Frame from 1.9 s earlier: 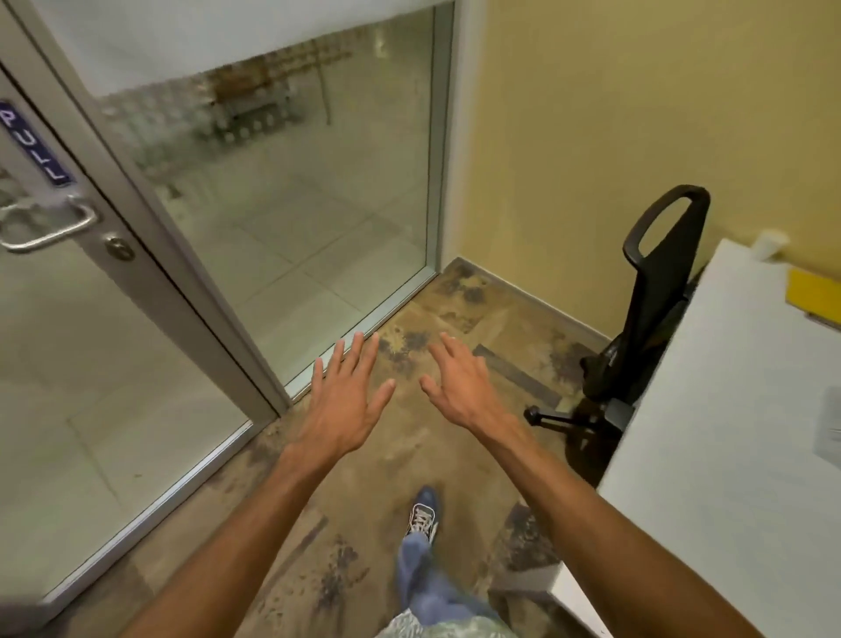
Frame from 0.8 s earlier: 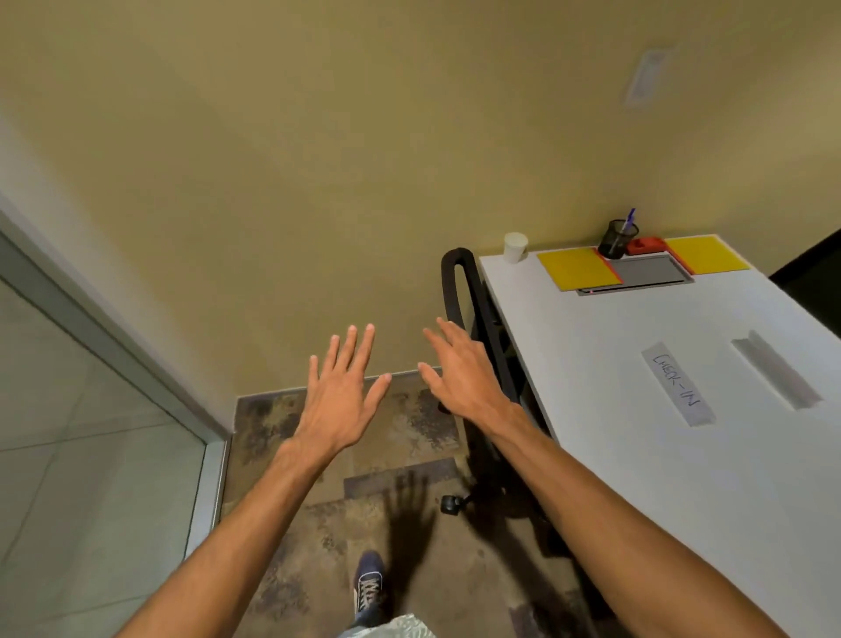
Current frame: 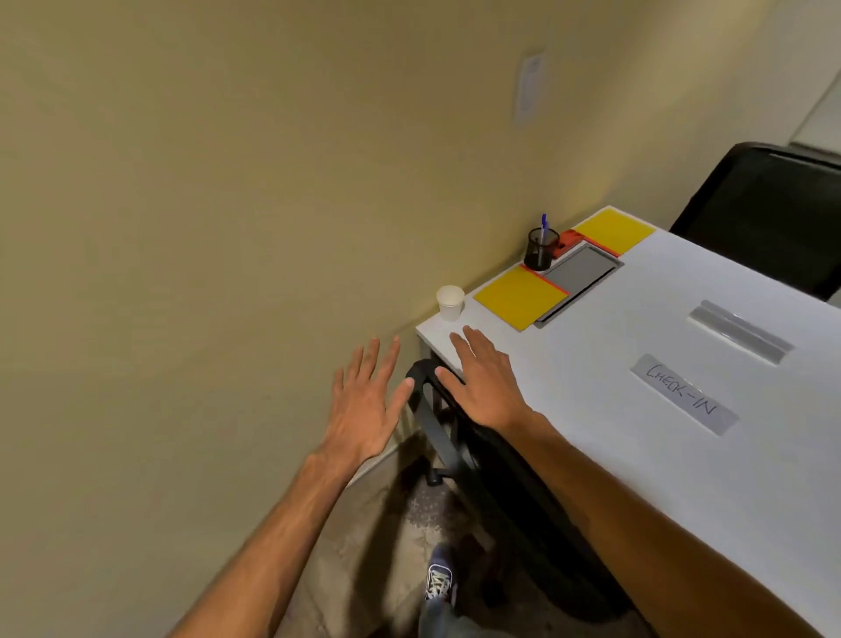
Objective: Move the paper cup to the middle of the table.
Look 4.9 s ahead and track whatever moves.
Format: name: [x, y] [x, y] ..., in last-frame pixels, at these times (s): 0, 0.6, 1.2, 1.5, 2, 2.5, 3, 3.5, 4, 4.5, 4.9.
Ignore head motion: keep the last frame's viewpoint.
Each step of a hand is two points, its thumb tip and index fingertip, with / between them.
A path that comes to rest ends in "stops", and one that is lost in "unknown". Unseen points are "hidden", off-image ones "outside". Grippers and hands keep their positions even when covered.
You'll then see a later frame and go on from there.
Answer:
white paper cup: [451, 297] [451, 297] [451, 297] [451, 297] [457, 287] [499, 289] [564, 318] [703, 448] outside outside outside
white paper cup: [451, 306] [451, 306] [451, 306] [451, 306] [455, 297] [496, 303] [553, 333] [677, 451] outside outside outside
left hand: [406, 378]/[393, 338] [444, 298]/[435, 267] [461, 307]/[432, 283] [464, 305]/[448, 294] [464, 295]/[452, 294] [502, 298]/[492, 274] [562, 334]/[563, 312] [694, 485]/[705, 436] outside outside outside
right hand: [441, 364]/[456, 330] [463, 310]/[486, 287] [463, 322]/[483, 310] [466, 323]/[486, 315] [469, 315]/[488, 309] [478, 296]/[505, 291] [562, 312]/[577, 315] [674, 443]/[706, 439] outside outside outside

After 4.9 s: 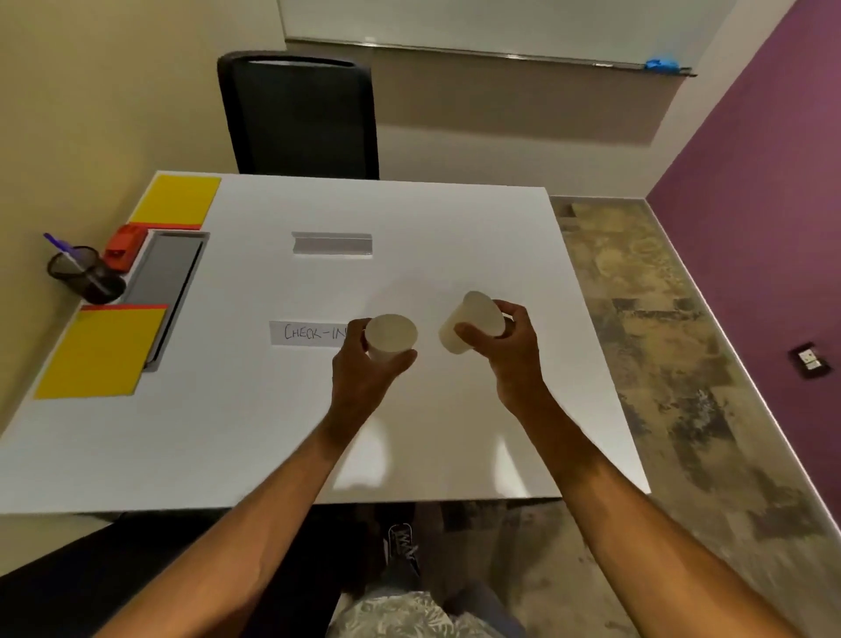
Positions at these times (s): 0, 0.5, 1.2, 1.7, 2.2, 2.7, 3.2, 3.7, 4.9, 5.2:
white paper cup: [472, 322] [425, 316] [401, 325] stops
white paper cup: [389, 338] [344, 328] [345, 324] [348, 331] [359, 312] [435, 298] [600, 331] outside outside outside
left hand: [414, 354]/[382, 326] [373, 337]/[332, 319] [371, 331]/[328, 318] [373, 336]/[331, 327] [387, 317]/[345, 304] [465, 309]/[431, 286] [572, 363]/[540, 312] [823, 429]/[773, 371] outside/[810, 238] [811, 213]/[783, 186]
right hand: [457, 330]/[490, 307] [407, 333]/[434, 300] [397, 345]/[407, 311] [397, 345]/[404, 310] [393, 328]/[408, 279] [425, 336]/[439, 296] [573, 352]/[603, 320] [826, 435]/outside outside [830, 206]/[839, 192]

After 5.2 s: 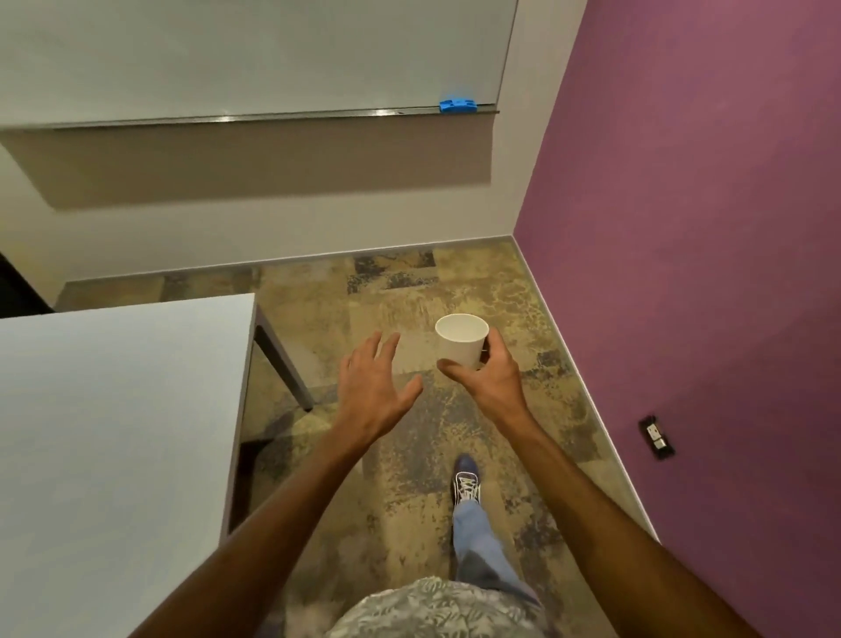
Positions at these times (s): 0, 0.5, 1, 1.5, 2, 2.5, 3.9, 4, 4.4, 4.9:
white paper cup: [461, 339] [442, 199] [357, 143] [259, 111] [159, 107] [62, 132] outside outside outside outside
left hand: [421, 373]/[394, 329] [410, 230]/[376, 204] [340, 180]/[305, 164] [250, 143]/[210, 138] [168, 134]/[124, 142] [95, 166]/[52, 183] outside outside outside outside
right hand: [439, 364]/[468, 332] [433, 218]/[444, 193] [352, 157]/[357, 138] [260, 123]/[256, 107] [174, 119]/[151, 104] [84, 141]/[32, 123] outside outside outside outside

